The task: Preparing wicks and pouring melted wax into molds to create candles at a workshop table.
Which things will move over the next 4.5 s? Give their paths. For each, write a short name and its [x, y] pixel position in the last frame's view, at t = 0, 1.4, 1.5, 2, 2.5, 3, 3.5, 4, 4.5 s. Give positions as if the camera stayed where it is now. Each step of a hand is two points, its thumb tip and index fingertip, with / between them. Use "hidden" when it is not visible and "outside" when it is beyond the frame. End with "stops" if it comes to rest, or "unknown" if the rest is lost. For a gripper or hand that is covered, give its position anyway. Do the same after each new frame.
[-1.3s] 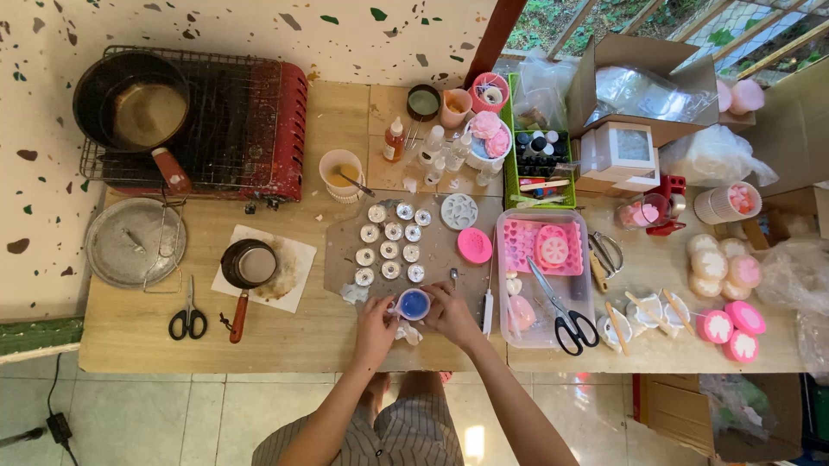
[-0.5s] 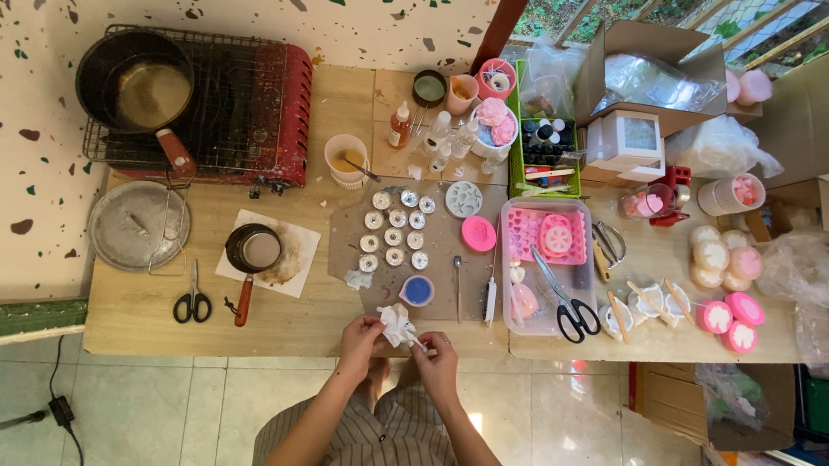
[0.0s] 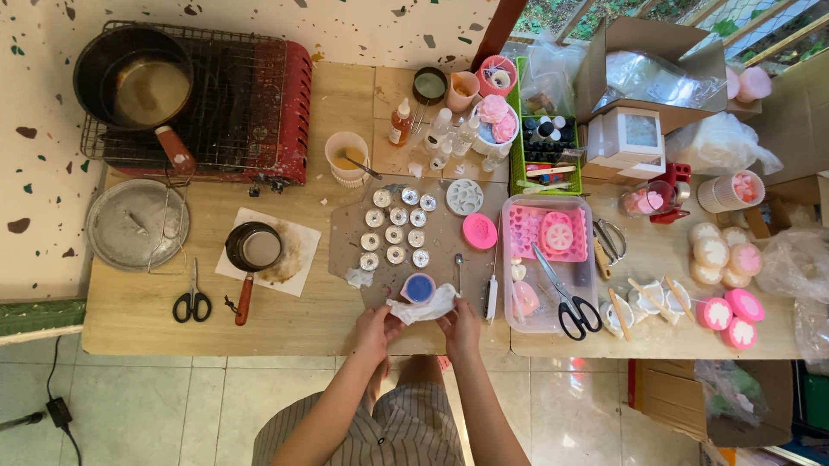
small pink pouring cup of blue wax: [418, 289] [425, 289] [435, 292] [618, 372] [708, 372] [677, 343] [683, 337] stops
white tissue: [422, 308] [409, 302] [419, 303] [590, 366] [674, 367] [648, 344] [669, 366] [678, 363] [675, 370]
left hand: [388, 305]/[388, 308] [395, 296]/[403, 283] [401, 299]/[412, 283] [556, 353]/[577, 342] [592, 418]/[606, 399] [652, 375]/[652, 342] [648, 364]/[646, 348] [652, 370]/[651, 364] [660, 373]/[660, 369]
right hand: [458, 300]/[453, 299] [407, 300]/[424, 275] [417, 298]/[436, 275] [584, 365]/[618, 350] [676, 371]/[708, 359] [648, 342]/[670, 332] [657, 362]/[694, 339] [680, 353]/[732, 327] [687, 363]/[683, 360]

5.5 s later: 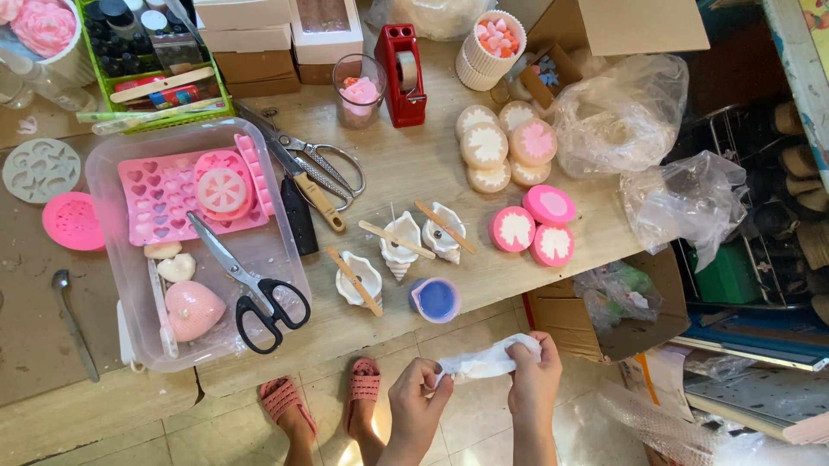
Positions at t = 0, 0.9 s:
white tissue: [487, 361] [421, 327]
left hand: [450, 378]/[433, 382] [416, 332]/[388, 321]
right hand: [514, 346]/[523, 339] [428, 329]/[458, 282]

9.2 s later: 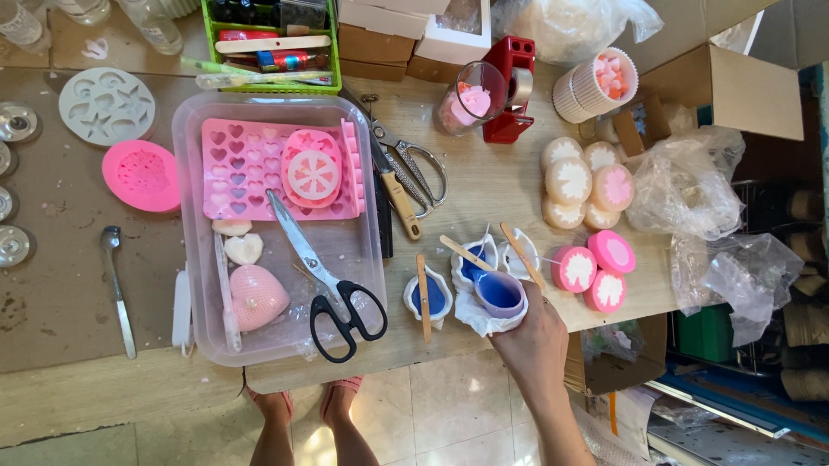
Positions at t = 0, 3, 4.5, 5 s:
small pink pouring cup of blue wax: [499, 294] [517, 344] [20, 354] outside
white tissue: [477, 316] [491, 358] outside outside
right hand: [478, 312]/[509, 286] [495, 331]/[532, 322] outside/[2, 337] outside/[6, 325]

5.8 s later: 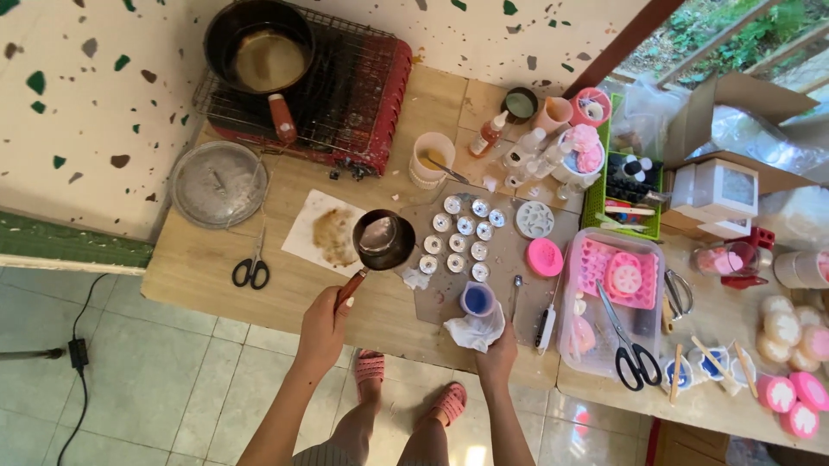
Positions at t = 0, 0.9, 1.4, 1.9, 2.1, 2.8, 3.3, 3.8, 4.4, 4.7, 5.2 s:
small pink pouring cup of blue wax: [477, 300] [464, 288] stops
white tissue: [474, 330] [478, 312] stops
small saucepan with wooden handle: [383, 241] [312, 267] [204, 237] [166, 102] [217, 63] [261, 44] stops
large black pot with red-brown handle: [260, 48] [260, 48] [260, 48] [262, 41] [292, 17] outside outside outside [331, 1] [325, 1] [330, 7]
left hand: [348, 298]/[344, 293] [307, 339]/[325, 334] [232, 309]/[252, 305] [175, 168]/[196, 175] [209, 124]/[229, 134] [328, 170]/[326, 173] [357, 173]/[370, 180] [360, 170]/[369, 173] [371, 170]/[366, 177] [369, 167]/[367, 175] [365, 228]/[371, 234]
right hand: [474, 332]/[498, 314] [471, 381]/[480, 369] [296, 144]/[309, 138] [274, 106]/[292, 121] [302, 92]/[318, 104] [372, 81]/[385, 95] [368, 77]/[379, 88] [361, 81]/[372, 87] [346, 79]/[357, 95] [341, 76]/[352, 91] [337, 85]/[353, 95]

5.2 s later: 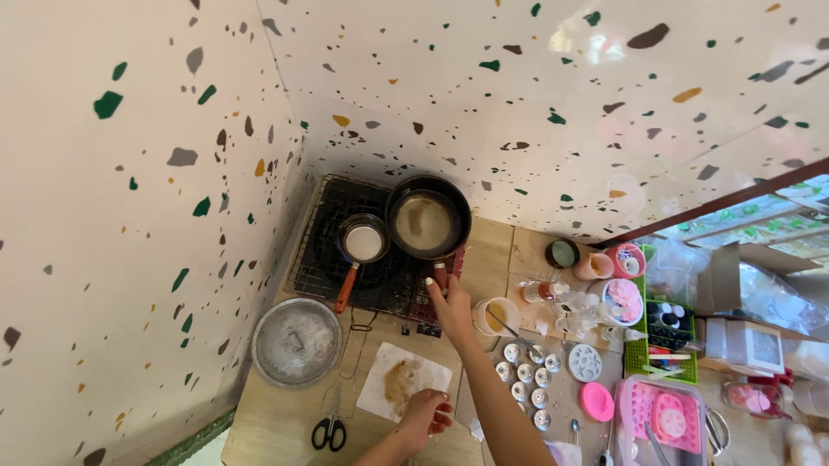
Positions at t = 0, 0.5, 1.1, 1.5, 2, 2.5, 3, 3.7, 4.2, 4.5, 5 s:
bottle of amber liquid: [540, 291] [540, 291] [540, 291] [541, 306] outside outside outside outside outside outside outside
left hand: [442, 395]/[447, 399] [427, 415]/[436, 420] [404, 419]/[404, 441] [418, 437]/[422, 446] outside outside outside outside outside outside outside
right hand: [431, 280]/[440, 282] [453, 299]/[464, 298] [589, 326]/[594, 321] [547, 303]/[561, 299] outside outside outside outside outside outside outside

